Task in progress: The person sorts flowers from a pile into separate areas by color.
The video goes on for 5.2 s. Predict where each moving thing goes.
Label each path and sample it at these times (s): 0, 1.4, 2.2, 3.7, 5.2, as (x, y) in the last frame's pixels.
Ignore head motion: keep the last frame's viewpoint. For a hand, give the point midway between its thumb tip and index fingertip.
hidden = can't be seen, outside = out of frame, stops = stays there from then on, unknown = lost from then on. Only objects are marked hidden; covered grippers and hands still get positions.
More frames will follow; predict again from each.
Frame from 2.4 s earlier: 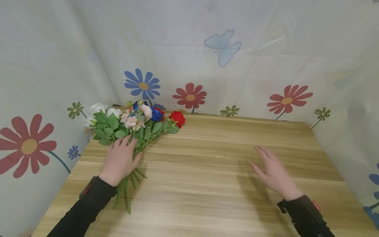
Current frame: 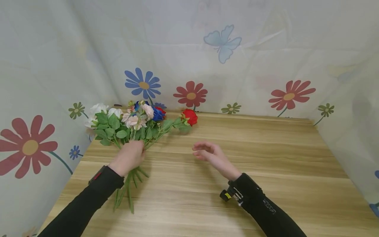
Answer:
red rose: (167, 128) (209, 127) (222, 132) (290, 142) (302, 144)
left hand: (149, 151) (206, 160) (199, 153) (166, 143) (164, 144)
right hand: (199, 147) (209, 142) (224, 148) (292, 153) (307, 158)

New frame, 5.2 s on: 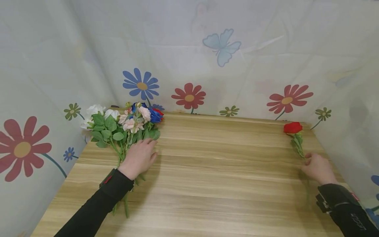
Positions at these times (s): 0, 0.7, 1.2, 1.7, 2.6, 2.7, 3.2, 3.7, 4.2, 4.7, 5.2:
pink flower stem: (130, 138) (130, 138) (130, 138) (130, 138) (128, 141) (127, 140) (127, 139) (134, 142) (140, 147) (147, 149) (150, 149)
left hand: (162, 147) (160, 146) (147, 144) (134, 144) (132, 154) (131, 153) (132, 149) (140, 147) (143, 150) (147, 149) (150, 149)
right hand: (305, 161) (307, 158) (291, 149) (241, 141) (185, 145) (180, 146) (169, 149) (168, 153) (162, 164) (155, 175) (158, 176)

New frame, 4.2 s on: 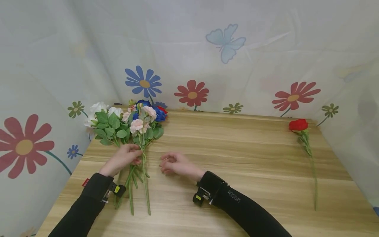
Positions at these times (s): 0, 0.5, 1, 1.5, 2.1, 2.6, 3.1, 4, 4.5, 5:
pink flower stem: (143, 148) (150, 150) (154, 150) (169, 148) (199, 142) (227, 143) (255, 143) (264, 148) (264, 149) (267, 149)
left hand: (146, 148) (150, 148) (153, 147) (163, 149) (176, 152) (182, 154) (182, 156) (181, 157) (181, 159) (173, 159)
right hand: (166, 162) (158, 173) (161, 174) (177, 174) (203, 167) (228, 165) (253, 163) (270, 166) (268, 165) (271, 165)

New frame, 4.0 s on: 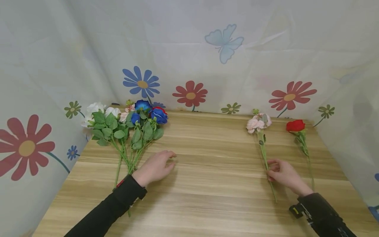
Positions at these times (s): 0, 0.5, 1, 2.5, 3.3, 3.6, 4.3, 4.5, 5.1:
red rose: (162, 110) (162, 110) (162, 110) (162, 110) (162, 110) (162, 110) (149, 139) (149, 139) (146, 138)
left hand: (179, 158) (179, 160) (172, 160) (131, 158) (133, 159) (133, 160) (144, 170) (142, 171) (133, 168)
right hand: (267, 166) (266, 165) (269, 165) (202, 157) (199, 157) stops

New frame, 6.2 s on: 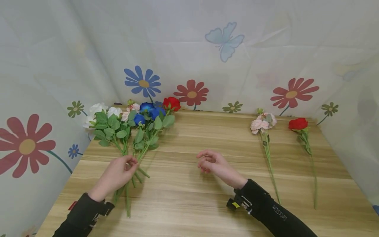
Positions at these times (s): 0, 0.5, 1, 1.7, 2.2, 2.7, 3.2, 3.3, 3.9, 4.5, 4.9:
red rose: (155, 133) (160, 128) (177, 124) (202, 130) (206, 136) (210, 138) (216, 142) (218, 142) (252, 142) (291, 139) (305, 143)
left hand: (144, 163) (154, 160) (174, 161) (198, 173) (204, 176) (201, 167) (194, 157) stops
right hand: (201, 158) (203, 158) (205, 156) (201, 145) (204, 146) (208, 149) (215, 152) (218, 153) (252, 154) (288, 152) (307, 157)

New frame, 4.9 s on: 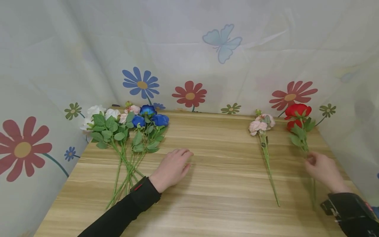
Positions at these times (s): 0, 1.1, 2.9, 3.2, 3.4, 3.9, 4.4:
red rose: (304, 144) (297, 152) stops
left hand: (195, 158) (194, 159) (190, 159) (189, 159) (188, 159) (180, 156) (161, 153)
right hand: (306, 158) (308, 164) (309, 167) (310, 168) (309, 169) (295, 150) (254, 142)

